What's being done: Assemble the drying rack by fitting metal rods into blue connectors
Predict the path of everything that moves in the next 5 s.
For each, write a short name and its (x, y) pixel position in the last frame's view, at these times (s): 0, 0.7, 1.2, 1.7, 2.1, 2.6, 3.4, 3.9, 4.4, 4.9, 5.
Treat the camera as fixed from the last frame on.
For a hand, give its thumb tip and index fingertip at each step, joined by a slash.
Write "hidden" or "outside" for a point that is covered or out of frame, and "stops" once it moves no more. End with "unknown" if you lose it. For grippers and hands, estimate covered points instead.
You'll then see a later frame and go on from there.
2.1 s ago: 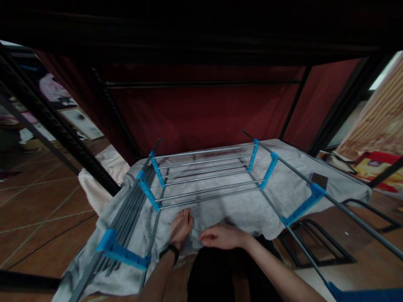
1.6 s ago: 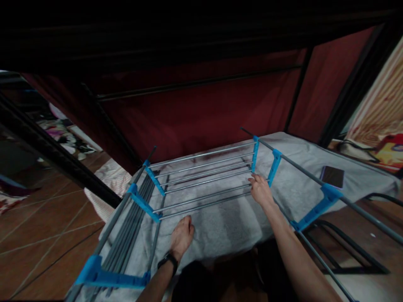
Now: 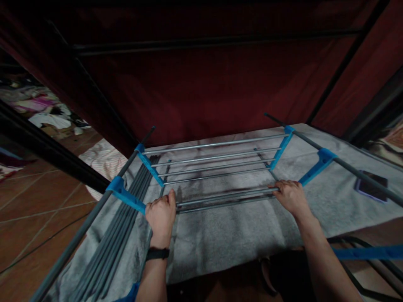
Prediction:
left hand: (172, 193)/(167, 203) (171, 192)/(169, 204) (172, 194)/(169, 203) (174, 194)/(171, 203) (173, 194)/(170, 204) (179, 193)/(176, 204) (204, 204)/(197, 204) (202, 202)/(194, 205) (174, 193)/(168, 203) (170, 195)/(169, 200) (168, 196)/(169, 197)

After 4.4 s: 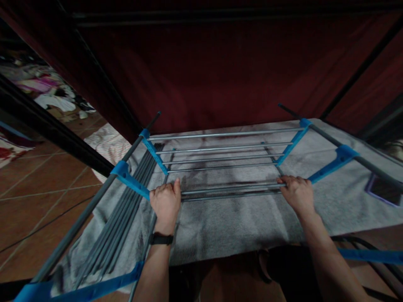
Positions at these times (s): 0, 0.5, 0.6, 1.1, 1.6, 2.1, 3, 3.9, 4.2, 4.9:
left hand: (178, 182)/(172, 191) (174, 183)/(172, 188) (171, 184)/(172, 185) (172, 184)/(172, 185) (174, 182)/(173, 189) (175, 181)/(173, 189) (191, 183)/(186, 194) (193, 184)/(187, 192) (176, 181)/(172, 190) (173, 182)/(173, 191)

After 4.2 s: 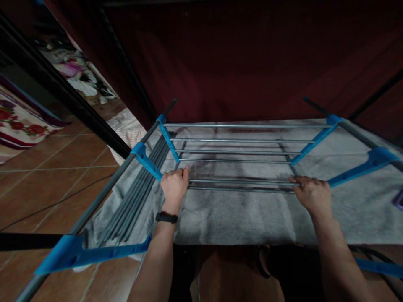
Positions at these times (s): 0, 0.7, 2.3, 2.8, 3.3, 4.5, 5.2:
silver metal rod: hidden hidden hidden hidden (184, 72) (235, 170) (234, 176)
right hand: (294, 182)/(295, 182) (293, 183)/(290, 182) (292, 183)/(287, 183) (293, 184)/(287, 182) (290, 184)/(287, 183) (311, 166)/(309, 165) (291, 177)/(292, 187)

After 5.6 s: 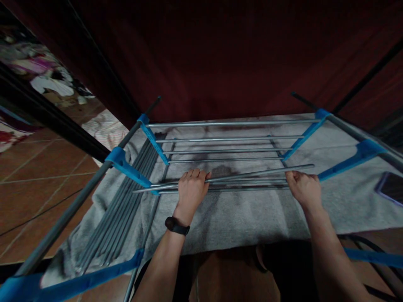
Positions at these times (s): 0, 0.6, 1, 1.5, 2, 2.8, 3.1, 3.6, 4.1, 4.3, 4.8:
silver metal rod: (227, 178) (230, 179) (233, 178) (244, 174) (238, 176) (233, 176) (232, 176) (231, 176) (235, 177) stops
left hand: (209, 175)/(204, 179) (212, 177)/(207, 181) (213, 177)/(207, 181) (209, 174)/(206, 175) (206, 173)/(203, 175) (205, 172)/(203, 173) (205, 170)/(202, 173) (207, 169)/(203, 173) stops
right hand: (289, 175)/(290, 183) (286, 172)/(283, 170) (300, 169)/(294, 162) (317, 162)/(310, 163) (312, 167)/(308, 167) (308, 169)/(305, 168) (309, 170)/(307, 168) stops

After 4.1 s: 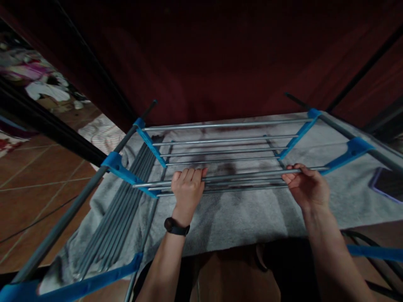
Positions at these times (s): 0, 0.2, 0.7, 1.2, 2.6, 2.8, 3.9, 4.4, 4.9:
silver metal rod: (232, 177) (233, 176) (231, 176) (230, 175) (234, 168) (233, 167) (229, 163) (224, 162) (225, 162)
left hand: (205, 170)/(201, 177) (205, 170)/(200, 178) (205, 168)/(201, 176) (205, 168)/(199, 176) (203, 167)/(201, 169) (205, 168)/(204, 171) (193, 161)/(193, 165) (178, 156)/(178, 159) (177, 157)/(178, 162)
right hand: (303, 170)/(299, 167) (303, 169)/(299, 167) (300, 169)/(301, 168) (298, 170)/(302, 171) (324, 157)/(318, 155) (300, 164)/(291, 159) (277, 163)/(275, 162) (279, 163)/(280, 165) (254, 160)/(252, 164)

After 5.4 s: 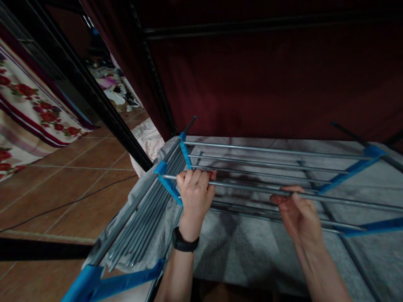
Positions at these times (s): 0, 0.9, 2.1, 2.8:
silver metal rod: (263, 190) (269, 190) stops
left hand: (213, 173)/(211, 181) (175, 192)/(179, 194) (162, 176)/(167, 174) (160, 176)/(166, 175)
right hand: (292, 194)/(289, 198) (295, 196)/(293, 202) (293, 195)/(284, 189) (292, 196)/(284, 189)

